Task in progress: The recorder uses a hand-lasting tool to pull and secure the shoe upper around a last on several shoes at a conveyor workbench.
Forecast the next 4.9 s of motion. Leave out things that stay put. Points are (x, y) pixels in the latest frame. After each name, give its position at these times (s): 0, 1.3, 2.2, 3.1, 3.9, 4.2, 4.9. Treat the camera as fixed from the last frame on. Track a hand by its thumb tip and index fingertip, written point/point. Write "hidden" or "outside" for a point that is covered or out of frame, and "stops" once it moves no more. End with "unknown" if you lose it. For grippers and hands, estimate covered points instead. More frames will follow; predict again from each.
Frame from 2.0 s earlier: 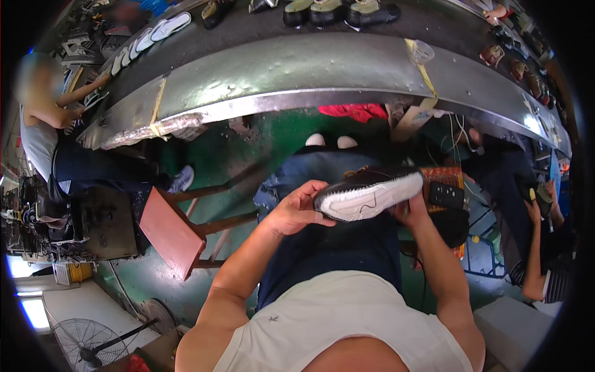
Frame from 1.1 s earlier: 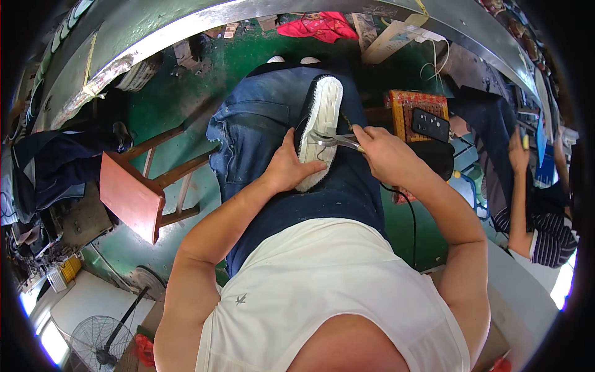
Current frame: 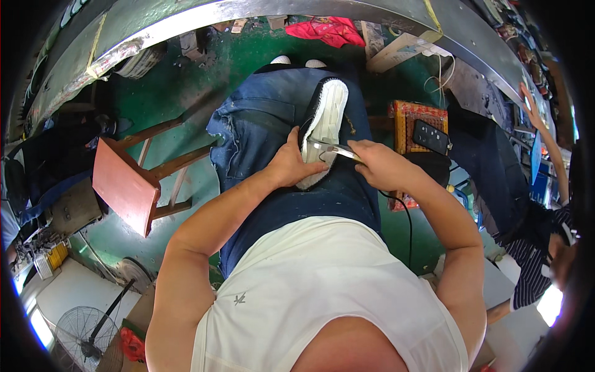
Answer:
black shoe with orange laces: (323, 130) (330, 119) (327, 124) (339, 98) (332, 105) (344, 106) (341, 45)
metal lasting pliers: (342, 152) (345, 140) (333, 133) (342, 172) stops
left hand: (323, 169)/(294, 127) (313, 139)/(314, 114) (310, 145)/(297, 112) (317, 134)/(294, 77) (302, 102)/(290, 42) (301, 81)/(305, 41) (329, 133)/(303, 67)
right hand: (354, 165)/(351, 154) (359, 148)/(361, 139) (342, 139)/(350, 144) (368, 111)/(349, 105) (361, 108)/(337, 83) (364, 101)/(320, 99) (347, 100)/(328, 63)

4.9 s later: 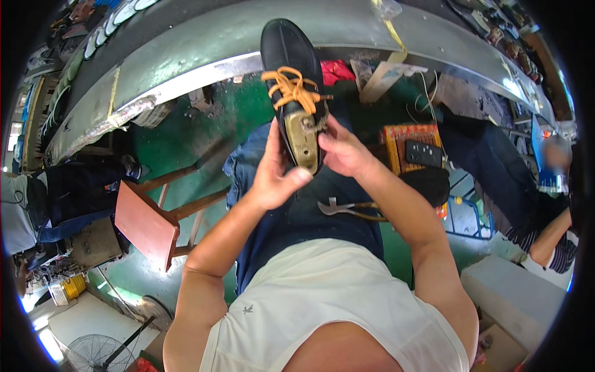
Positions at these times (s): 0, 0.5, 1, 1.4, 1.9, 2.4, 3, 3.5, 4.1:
black shoe with orange laces: (294, 95) outside outside outside stops
black shoe with reddish-brown laces: hidden outside outside outside outside outside (246, 10) (260, 33) (266, 47)
left hand: (307, 167)/(281, 114) (266, 16)/(264, 10) outside outside outside outside (187, 28)/(235, 17) (211, 56)/(257, 46) (244, 85)/(255, 69)
right hand: (319, 136)/(304, 106) (326, 49)/(329, 29) (347, 42)/(354, 23) (349, 47)/(352, 26) (346, 50)/(347, 30) (340, 45)/(342, 26) outside outside (282, 10)/(280, 8)

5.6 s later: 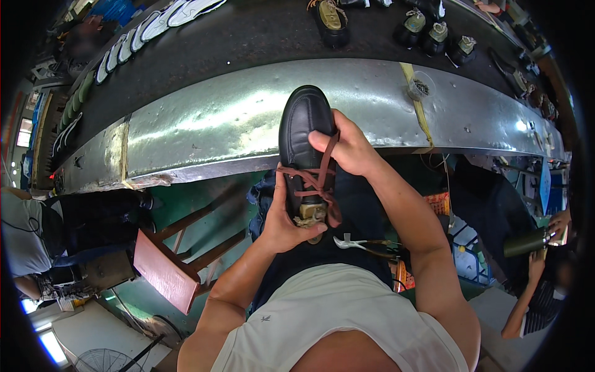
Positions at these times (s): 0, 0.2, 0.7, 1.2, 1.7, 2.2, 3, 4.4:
black shoe with reddish-brown laces: (308, 160) (299, 170) (300, 173) (300, 157) (320, 144) (333, 132) (329, 12) (372, 18)
left hand: (323, 227)/(279, 168) (274, 230)/(295, 181) (237, 189)/(312, 178) (238, 171)/(308, 163) (254, 160)/(320, 156) (272, 143)/(333, 142) (346, 23)/(322, 18) (222, 215)/(217, 206)
right hand: (310, 136)/(312, 120) (332, 132)/(310, 108) (337, 115)/(314, 112) (349, 90)/(311, 99) (343, 92)/(323, 102) (372, 86)/(337, 85) (359, 116)/(373, 94) (363, 251)/(362, 257)

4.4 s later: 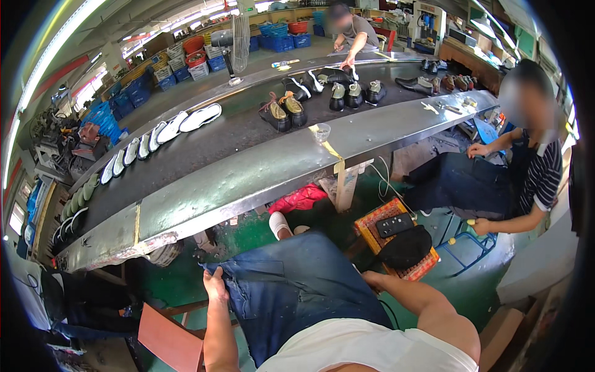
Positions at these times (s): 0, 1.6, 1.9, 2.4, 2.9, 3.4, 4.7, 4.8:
metal lasting pliers: hidden (350, 220) (303, 182) (312, 193) (298, 193) (315, 194) (308, 257) (308, 255)
black shoe with loose white lining: (201, 117) (201, 117) (201, 117) (201, 117) (213, 107) (271, 234) (279, 257) (279, 257)
left hand: (222, 270)/(217, 264) (216, 267)/(208, 264) (203, 165)/(200, 164) (204, 125)/(184, 120) (206, 126)/(210, 134) (267, 269)/(249, 248) (272, 249)/(268, 237) (274, 248)/(270, 238)
right hand: (354, 278)/(357, 286) (355, 237)/(351, 229) (309, 184)/(307, 165) (310, 180)/(307, 164) (302, 180)/(301, 165) (318, 195)/(318, 192) (311, 264)/(306, 267) (310, 262)/(307, 266)

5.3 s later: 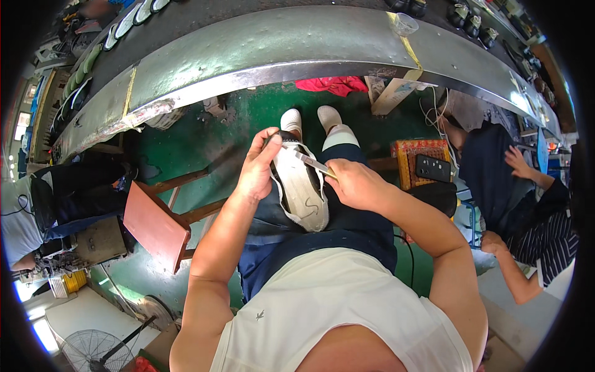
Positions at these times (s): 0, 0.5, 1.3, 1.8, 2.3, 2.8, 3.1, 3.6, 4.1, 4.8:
metal lasting pliers: (319, 166) (376, 142) (334, 156) (330, 124) (350, 120) (390, 158) (387, 174) (353, 193) (345, 188) (354, 165)
black shoe with loose white lining: (299, 182) (326, 168) (324, 185) (319, 174) (322, 180) (313, 170) (325, 156) (329, 176) (333, 176) (333, 169)
left hand: (277, 139)/(279, 130) (324, 190)/(324, 155) (331, 219)/(327, 202) (324, 194)/(302, 157) (310, 171)/(308, 147) (302, 163)/(292, 130) (324, 169)/(319, 149) (319, 187)/(324, 176) (308, 168)/(320, 168) (322, 173)/(323, 150)
right hand: (328, 178)/(331, 171) (365, 174)/(361, 158) (329, 182)/(321, 161) (321, 148)/(319, 140) (341, 160)/(336, 144) (393, 171)/(383, 177) (384, 183)/(378, 177) (366, 210)/(360, 193) (364, 200)/(359, 187) (362, 180)/(365, 172)

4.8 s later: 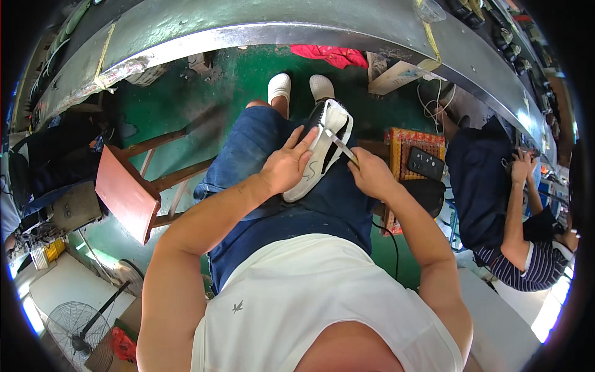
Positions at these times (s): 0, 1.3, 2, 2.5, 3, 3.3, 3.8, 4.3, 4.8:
metal lasting pliers: (343, 148) (369, 159) (344, 169) (342, 161) (327, 157) (330, 161) (354, 162) (346, 129) (347, 182)
black shoe with loose white lining: (319, 151) (317, 139) (312, 157) (316, 158) (310, 155) (314, 157) stops
left hand: (306, 152)/(311, 127) (293, 159)/(284, 112) (295, 144)/(297, 133) (310, 143)/(299, 147) (303, 128)/(311, 130) (316, 131)/(318, 129) (331, 136)/(319, 129) (332, 139)/(317, 129) (333, 142)/(317, 133)
right hand: (350, 166)/(354, 157) (366, 172)/(358, 173) (347, 192)/(351, 189) (347, 182)/(350, 183) (330, 175)/(336, 175) (326, 178)/(328, 187) (364, 179)/(350, 180) (352, 141)/(356, 154) (356, 197)/(355, 188)

